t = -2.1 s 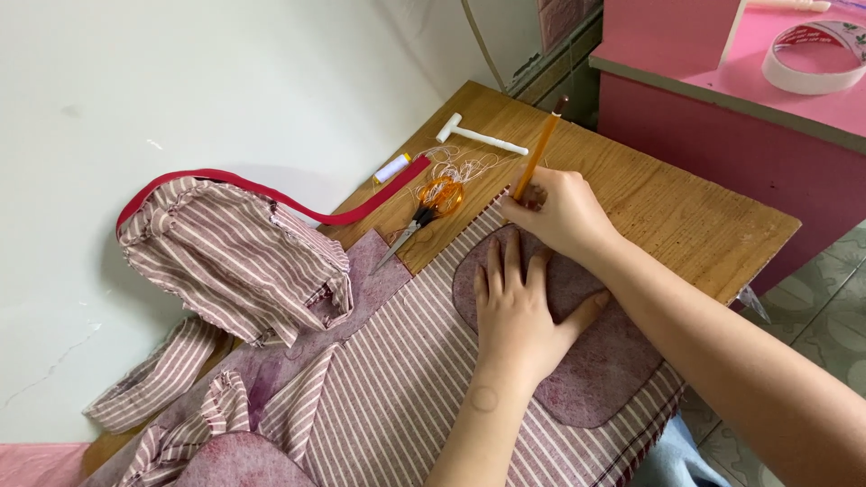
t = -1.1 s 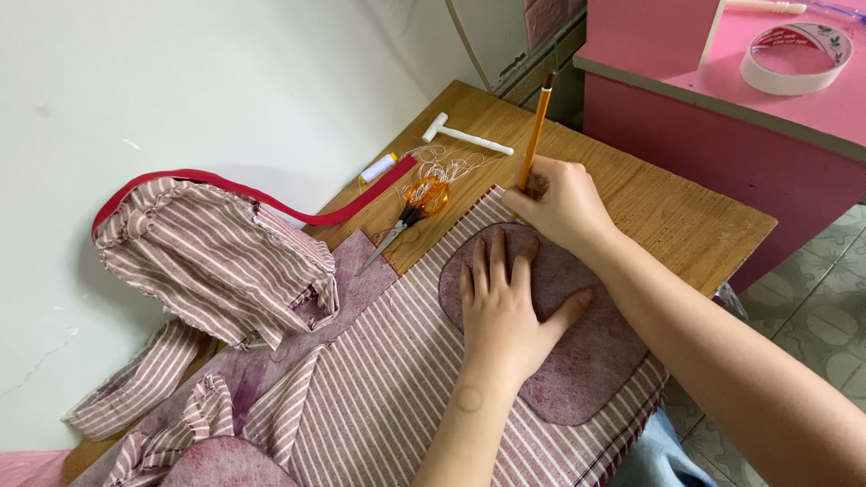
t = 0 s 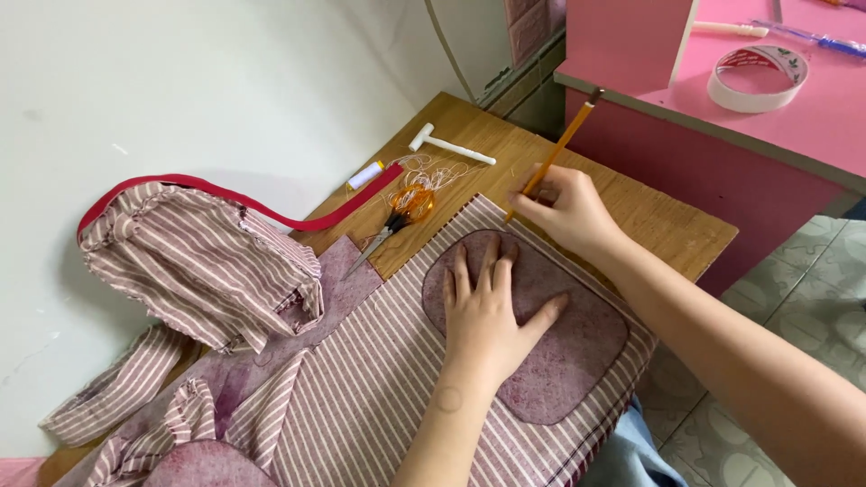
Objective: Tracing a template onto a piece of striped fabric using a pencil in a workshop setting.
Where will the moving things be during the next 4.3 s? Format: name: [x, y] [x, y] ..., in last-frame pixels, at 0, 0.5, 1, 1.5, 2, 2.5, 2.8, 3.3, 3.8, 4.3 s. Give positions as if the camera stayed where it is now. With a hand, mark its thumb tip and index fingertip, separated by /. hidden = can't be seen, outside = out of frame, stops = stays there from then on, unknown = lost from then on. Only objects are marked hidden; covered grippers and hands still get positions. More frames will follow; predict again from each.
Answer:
orange pencil with dark end: [553, 154] [545, 163] [546, 162] [546, 158] [541, 157] [535, 158] [537, 156] [545, 165] stops
right hand: [510, 197]/[513, 191] [506, 202]/[509, 198] [507, 204]/[509, 201] [510, 206]/[516, 205] [514, 207]/[522, 209] [516, 210]/[523, 212] [513, 207]/[520, 206] [507, 203]/[508, 201] stops

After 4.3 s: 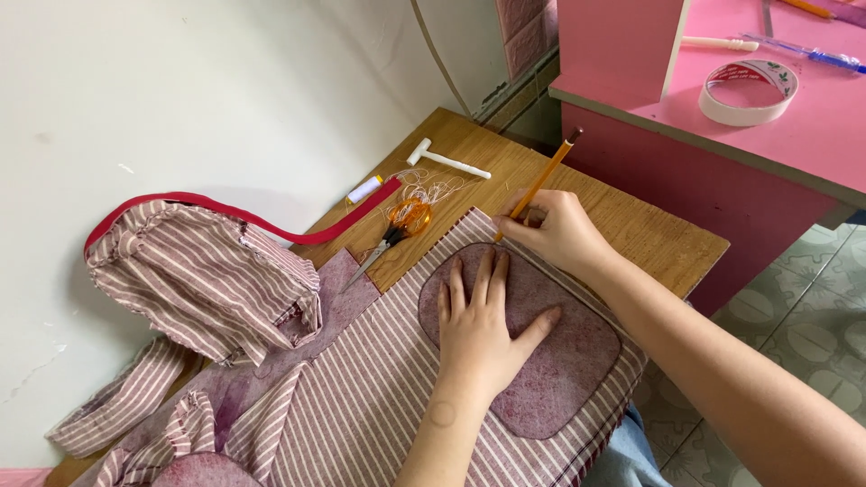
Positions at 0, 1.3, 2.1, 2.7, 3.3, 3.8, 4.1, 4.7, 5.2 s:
orange pencil with dark end: [539, 184] [546, 182] [546, 180] [544, 181] [562, 196] stops
right hand: [499, 221]/[500, 219] [507, 224]/[512, 225] [510, 223]/[518, 231] [510, 224]/[521, 231] [511, 222]/[524, 231] [495, 209]/[513, 231] [486, 227]/[527, 236] [495, 225]/[532, 236] [503, 228]/[539, 235]

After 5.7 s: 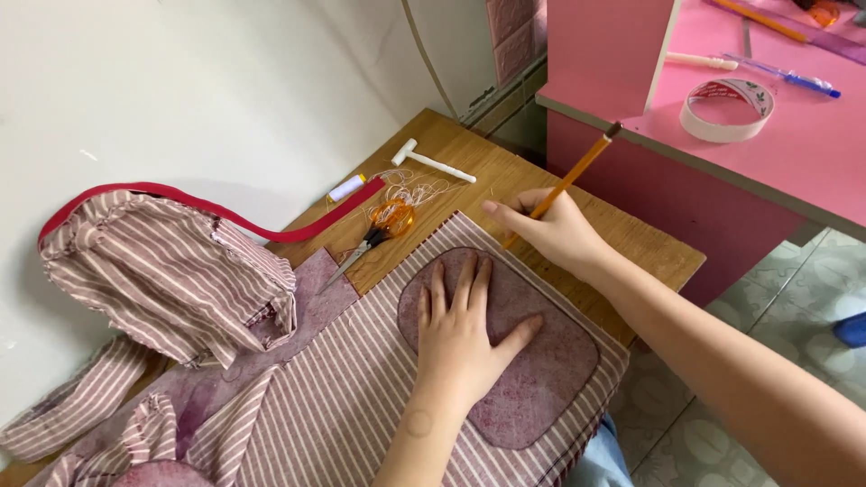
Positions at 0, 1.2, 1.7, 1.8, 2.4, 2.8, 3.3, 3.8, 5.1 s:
orange pencil with dark end: [563, 183] [563, 203] [562, 204] [557, 192] [602, 213] [609, 225] [604, 235] [590, 242] [588, 248]
left hand: [540, 319]/[486, 258] [540, 321]/[492, 267] [542, 321]/[495, 269] stops
right hand: [486, 204]/[516, 236] [495, 234]/[534, 244] [500, 235]/[524, 250] [507, 232]/[524, 248] [519, 228]/[531, 243] [529, 230]/[531, 251] [533, 226]/[535, 250] [518, 235]/[528, 250] [520, 239]/[525, 259]

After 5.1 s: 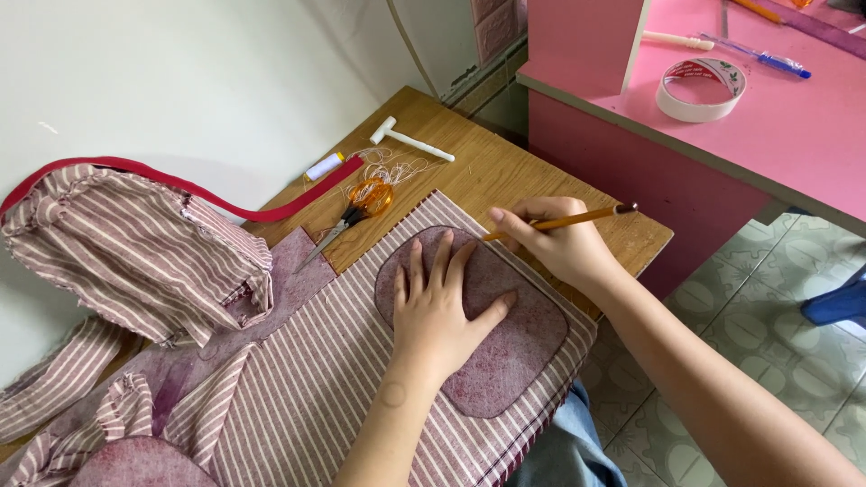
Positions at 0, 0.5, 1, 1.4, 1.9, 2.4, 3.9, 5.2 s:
orange pencil with dark end: [559, 223] [563, 223] [566, 225] [563, 228] [570, 228] [560, 233] [578, 218] [598, 206]
right hand: [493, 215]/[498, 235] [499, 213]/[504, 236] [503, 216]/[510, 235] [501, 221]/[509, 237] [503, 223]/[514, 238] [487, 229]/[496, 232] [507, 221]/[547, 235] [526, 178]/[527, 217]

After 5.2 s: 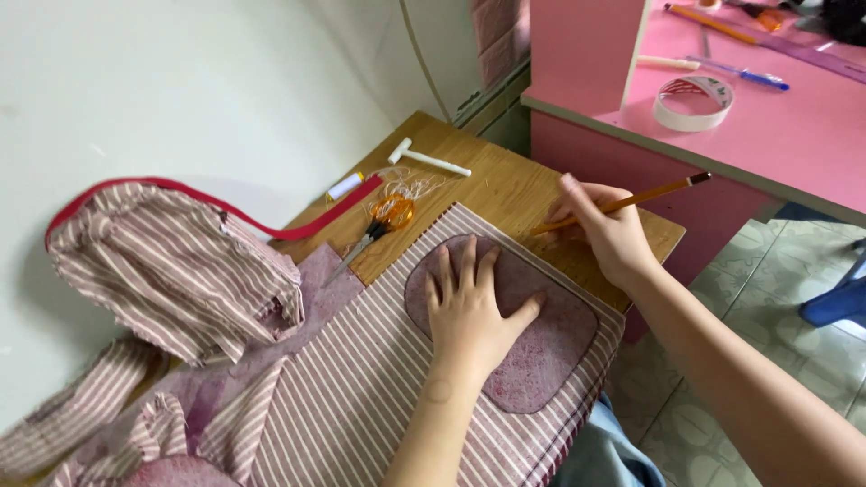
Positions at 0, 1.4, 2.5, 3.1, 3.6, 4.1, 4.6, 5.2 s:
orange pencil with dark end: [621, 204] [597, 209] [598, 205] [608, 202] [609, 191] [605, 202] stops
left hand: [541, 304]/[497, 255] [533, 305]/[511, 274] stops
right hand: [552, 183]/[553, 219] [537, 215]/[553, 238] [547, 216]/[562, 241] [552, 201]/[569, 233] [570, 173]/[562, 234] [563, 184]/[559, 244] [560, 185]/[564, 247] [568, 184]/[579, 253]

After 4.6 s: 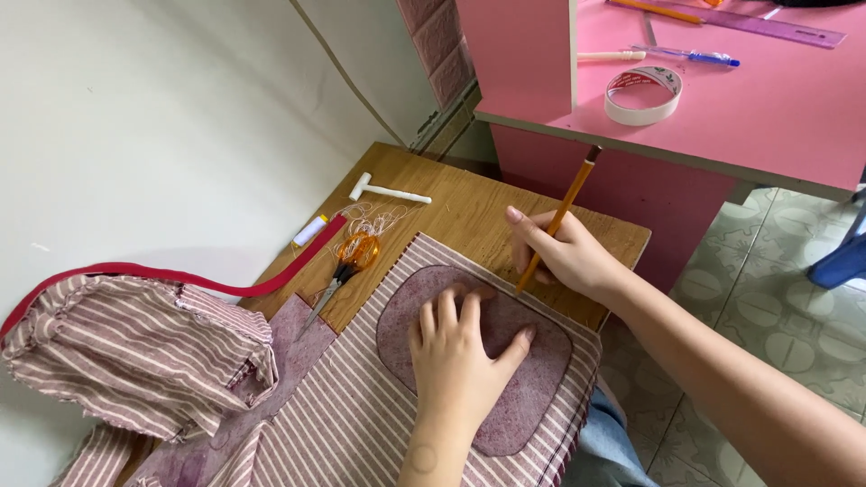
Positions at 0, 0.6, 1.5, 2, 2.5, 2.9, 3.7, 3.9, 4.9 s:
orange pencil with dark end: [559, 219] [555, 219] [558, 219] [556, 218] [557, 221] [596, 221] [590, 230] [587, 232] [585, 237]
left hand: [529, 333]/[476, 297] [530, 335]/[477, 300] [526, 339]/[482, 302] [526, 340]/[480, 302] [527, 340]/[481, 302] [528, 342]/[486, 303] [530, 340]/[486, 302] [531, 343]/[486, 306] [530, 341]/[501, 307]
right hand: [508, 210]/[525, 272] [515, 209]/[540, 276] [509, 212]/[526, 272] [509, 212]/[531, 274] [510, 213]/[533, 277] [540, 203]/[546, 268] [534, 215]/[543, 276] stops

